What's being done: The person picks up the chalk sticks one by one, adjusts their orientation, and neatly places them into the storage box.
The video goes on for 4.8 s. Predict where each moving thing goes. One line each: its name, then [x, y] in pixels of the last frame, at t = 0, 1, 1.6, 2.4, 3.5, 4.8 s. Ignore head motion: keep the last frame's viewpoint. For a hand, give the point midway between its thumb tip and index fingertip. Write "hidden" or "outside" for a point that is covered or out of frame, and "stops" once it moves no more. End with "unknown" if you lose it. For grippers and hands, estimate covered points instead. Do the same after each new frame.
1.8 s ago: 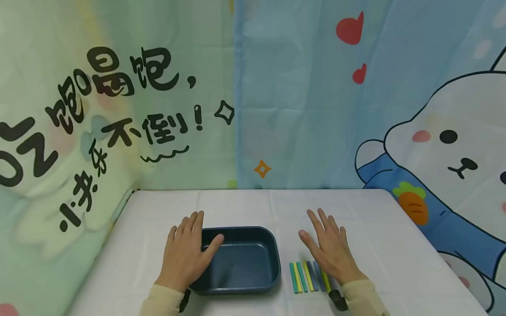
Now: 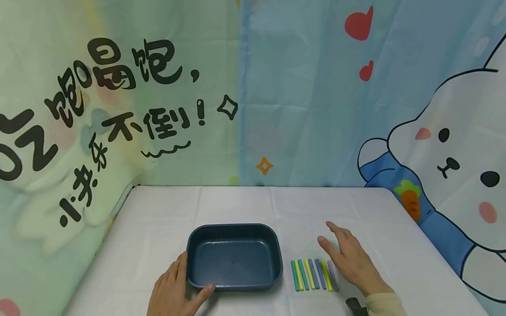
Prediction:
purple chalk stick: [333, 276] [333, 276] [333, 276] [334, 277] [322, 265] [272, 246]
right hand: [334, 224] [344, 259] [341, 261] [342, 261] [333, 248] [288, 229]

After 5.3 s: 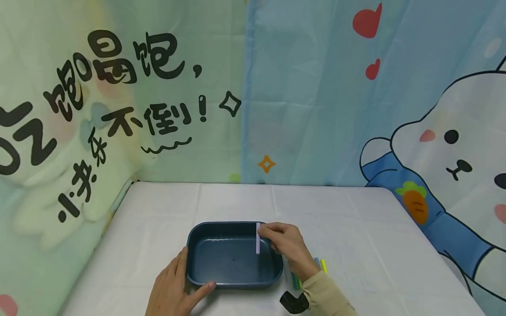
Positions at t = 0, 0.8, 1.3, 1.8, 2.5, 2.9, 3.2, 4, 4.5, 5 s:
purple chalk stick: [258, 238] [224, 245] [216, 248] [209, 253] [207, 258] stops
right hand: [274, 224] [243, 231] [236, 236] [230, 240] [229, 247] [229, 247] [227, 245] [228, 238] [240, 233] [264, 229]

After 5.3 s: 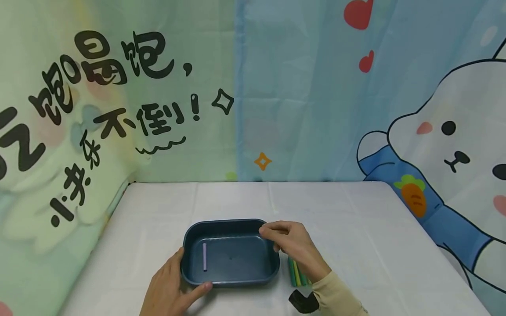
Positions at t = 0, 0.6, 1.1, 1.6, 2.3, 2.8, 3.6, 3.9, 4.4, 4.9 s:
yellow chalk stick: [324, 270] [324, 270] [324, 270] [324, 270] [323, 270] [323, 270] [319, 263] [313, 260] [299, 256] [286, 249]
right hand: [277, 224] [308, 227] [329, 233] [337, 248] [333, 253] [332, 254] [330, 246] [324, 243] [309, 238] [297, 231]

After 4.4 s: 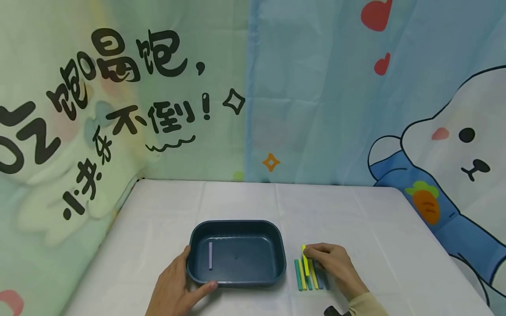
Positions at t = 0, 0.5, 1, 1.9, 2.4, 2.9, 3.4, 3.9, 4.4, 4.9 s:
yellow chalk stick: [306, 261] [294, 252] [278, 242] [247, 236] [233, 240] [226, 240] [221, 246] [218, 251] stops
right hand: [317, 243] [305, 235] [292, 226] [264, 221] [251, 226] [246, 227] [241, 233] [239, 240] stops

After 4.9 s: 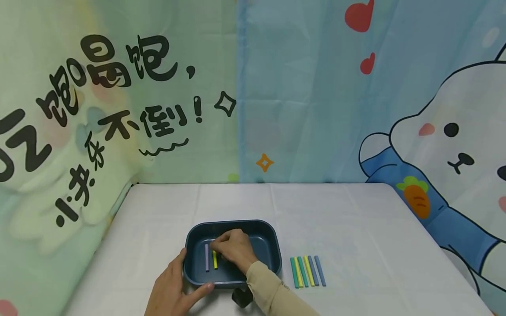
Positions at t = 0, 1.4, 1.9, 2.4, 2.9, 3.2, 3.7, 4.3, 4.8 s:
blue chalk stick: [320, 270] [320, 270] [320, 270] [320, 270] [320, 270] [320, 270] [320, 272] [316, 261] [287, 245]
right hand: [232, 240] [262, 235] [294, 233] [319, 233] [331, 246] [332, 254] [330, 255] [327, 245] [300, 230]

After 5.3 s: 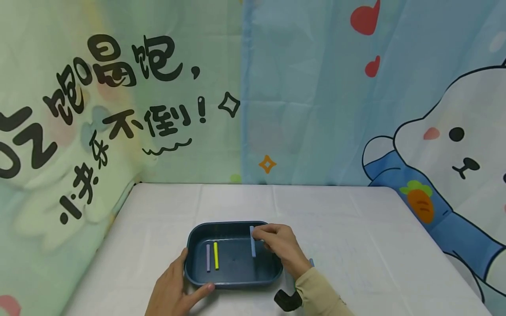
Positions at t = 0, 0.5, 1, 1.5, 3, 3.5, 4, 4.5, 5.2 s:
blue chalk stick: [253, 241] [234, 247] [228, 249] [222, 253] [220, 258] stops
right hand: [269, 226] [253, 231] [247, 235] [241, 240] [242, 238] [252, 237] [264, 232] [280, 230] [312, 230]

